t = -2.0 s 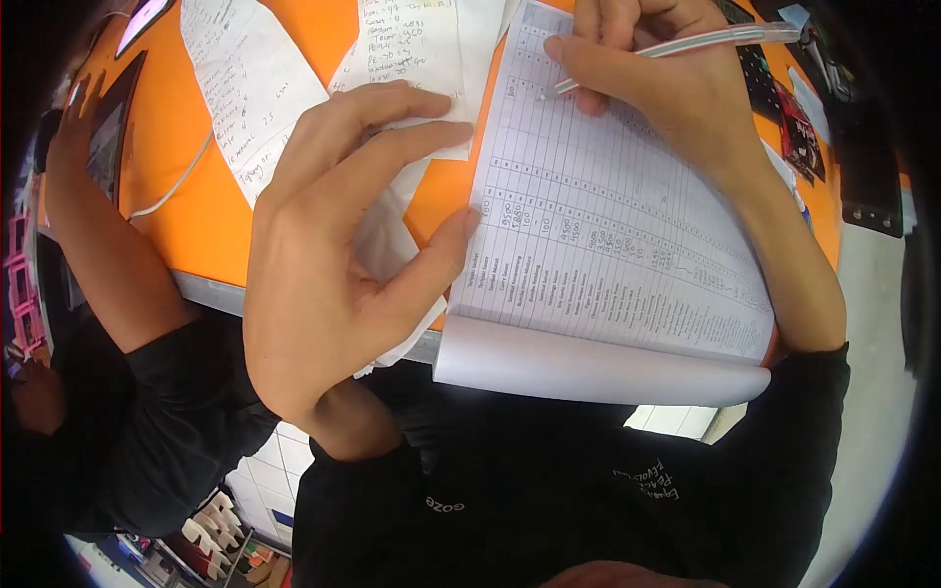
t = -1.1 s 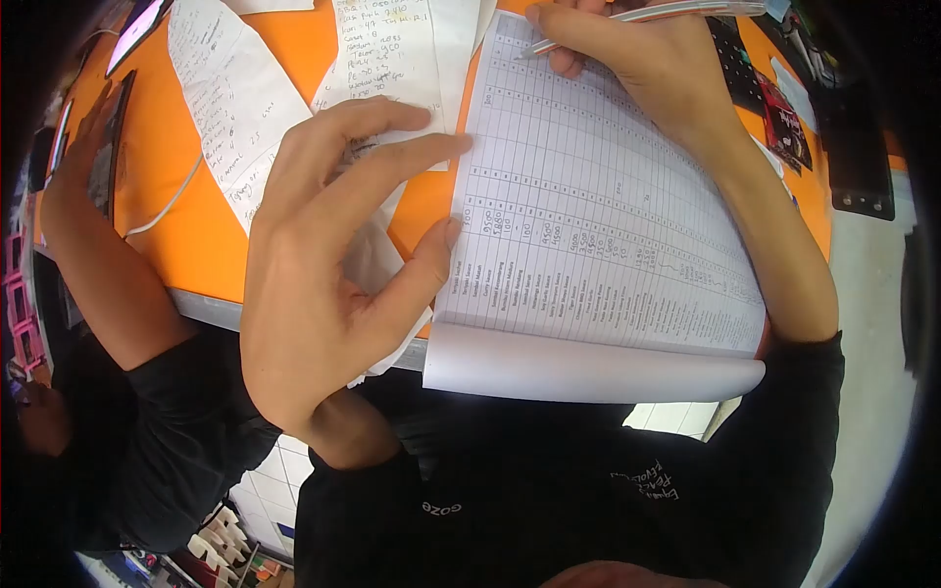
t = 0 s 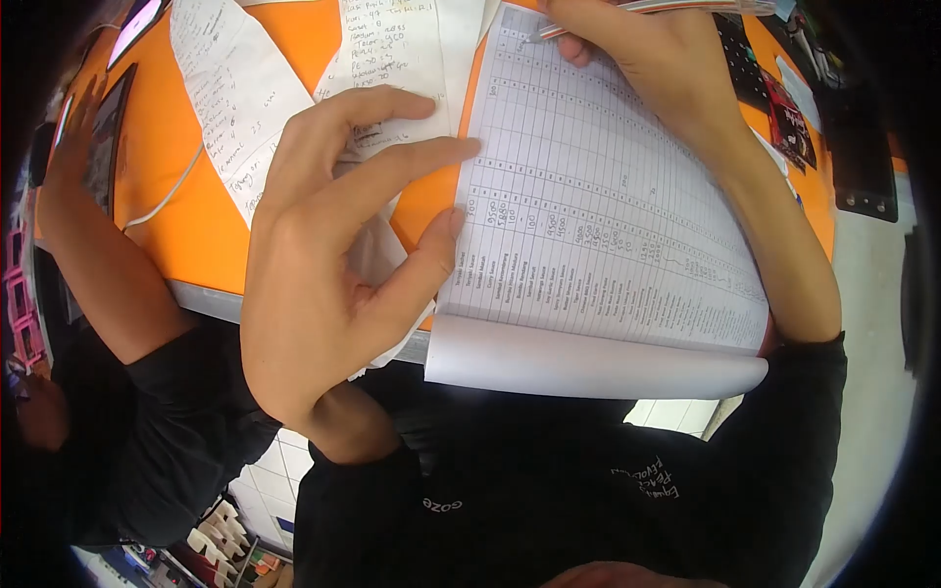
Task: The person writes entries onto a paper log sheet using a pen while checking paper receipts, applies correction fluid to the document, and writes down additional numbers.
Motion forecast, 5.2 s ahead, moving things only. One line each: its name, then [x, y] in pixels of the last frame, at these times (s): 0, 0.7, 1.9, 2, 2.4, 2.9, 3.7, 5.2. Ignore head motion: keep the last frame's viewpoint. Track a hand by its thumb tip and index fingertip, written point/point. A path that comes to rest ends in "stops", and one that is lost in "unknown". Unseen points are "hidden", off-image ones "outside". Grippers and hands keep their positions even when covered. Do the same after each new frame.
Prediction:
clear ballpoint pen: [647, 6] [636, 125] [651, 28] [650, 31] [648, 33] [649, 32] [647, 28] [658, 42]
right hand: [560, 5]/[607, 14] [488, 187]/[557, 186] [533, 57]/[601, 60] [532, 55]/[599, 59] [530, 59]/[596, 62] [534, 60]/[599, 61] [535, 46]/[599, 53] [545, 62]/[612, 66]

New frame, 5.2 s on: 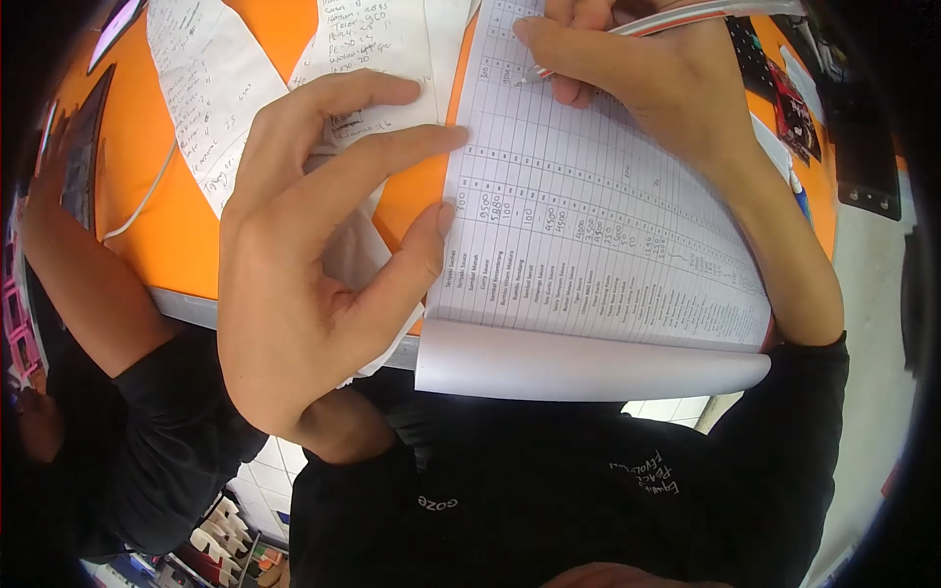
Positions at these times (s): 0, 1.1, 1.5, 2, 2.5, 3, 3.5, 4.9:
clear ballpoint pen: [660, 22] [660, 17] [659, 15] [661, 14] [672, 24] [662, 24] [683, 32] [690, 38]
right hand: [532, 43]/[608, 47] [534, 39]/[610, 41] [535, 38]/[611, 43] [545, 26]/[614, 38] [550, 44]/[630, 48] [548, 38]/[627, 42] [562, 40]/[637, 48] [570, 48]/[648, 57]

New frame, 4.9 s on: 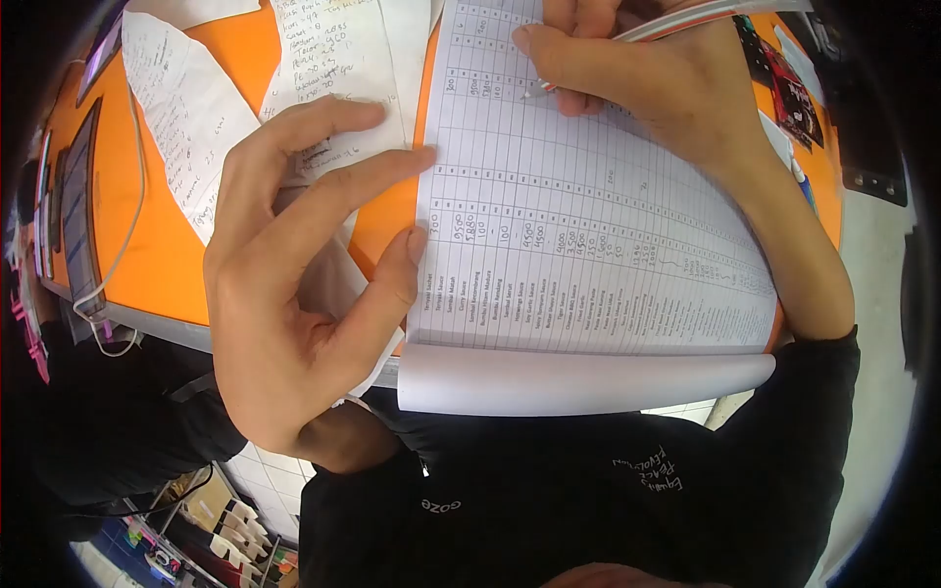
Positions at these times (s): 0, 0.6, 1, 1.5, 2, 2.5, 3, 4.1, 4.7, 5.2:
clear ballpoint pen: [665, 25] [652, 24] [660, 28] [676, 35] [672, 35] [670, 35] [661, 38] [680, 36] [675, 46] [672, 47]
left hand: [391, 240]/[412, 170] [391, 241]/[413, 171] [390, 243]/[411, 172] [395, 240]/[414, 173] [392, 242]/[409, 174] [391, 243]/[410, 177] [389, 240]/[412, 171] [383, 245]/[402, 175] [370, 248]/[396, 174] [373, 248]/[399, 174]
right hand: [532, 50]/[619, 51] [537, 49]/[620, 46] [549, 55]/[633, 55] [558, 53]/[639, 55] [555, 58]/[640, 61] [560, 59]/[642, 62] [563, 54]/[640, 54] [544, 58]/[631, 54] [549, 64]/[630, 66] [555, 65]/[634, 72]

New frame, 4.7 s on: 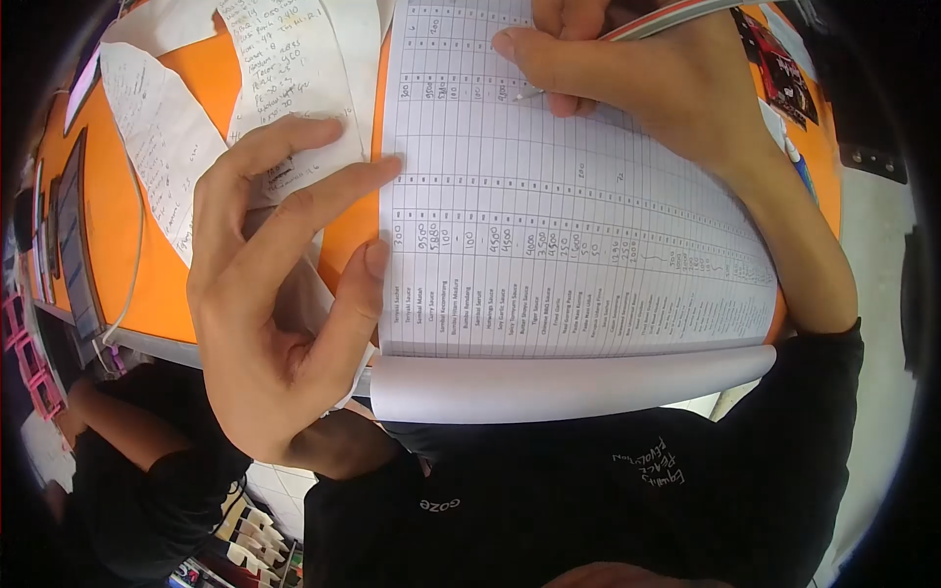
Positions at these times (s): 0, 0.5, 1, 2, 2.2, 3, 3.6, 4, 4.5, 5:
clear ballpoint pen: [650, 24] [647, 25] [642, 22] [671, 25] [678, 27] [686, 25] [685, 26] [712, 41] [720, 47] [595, 359]
left hand: [351, 255]/[371, 179] [354, 255]/[374, 179] [356, 253]/[374, 181] [365, 248]/[384, 178] [365, 248]/[385, 178] [359, 252]/[379, 175] [354, 253]/[377, 175] [364, 293]/[369, 217] [396, 338]/[352, 223] [300, 321]/[195, 149]
right hand: [519, 53]/[603, 49] [525, 55]/[607, 54] [526, 49]/[616, 50] [544, 45]/[632, 38] [548, 42]/[637, 42] [553, 57]/[637, 58] [554, 62]/[632, 62] [566, 43]/[651, 53] [588, 25]/[614, 62] [528, 371]/[425, 357]

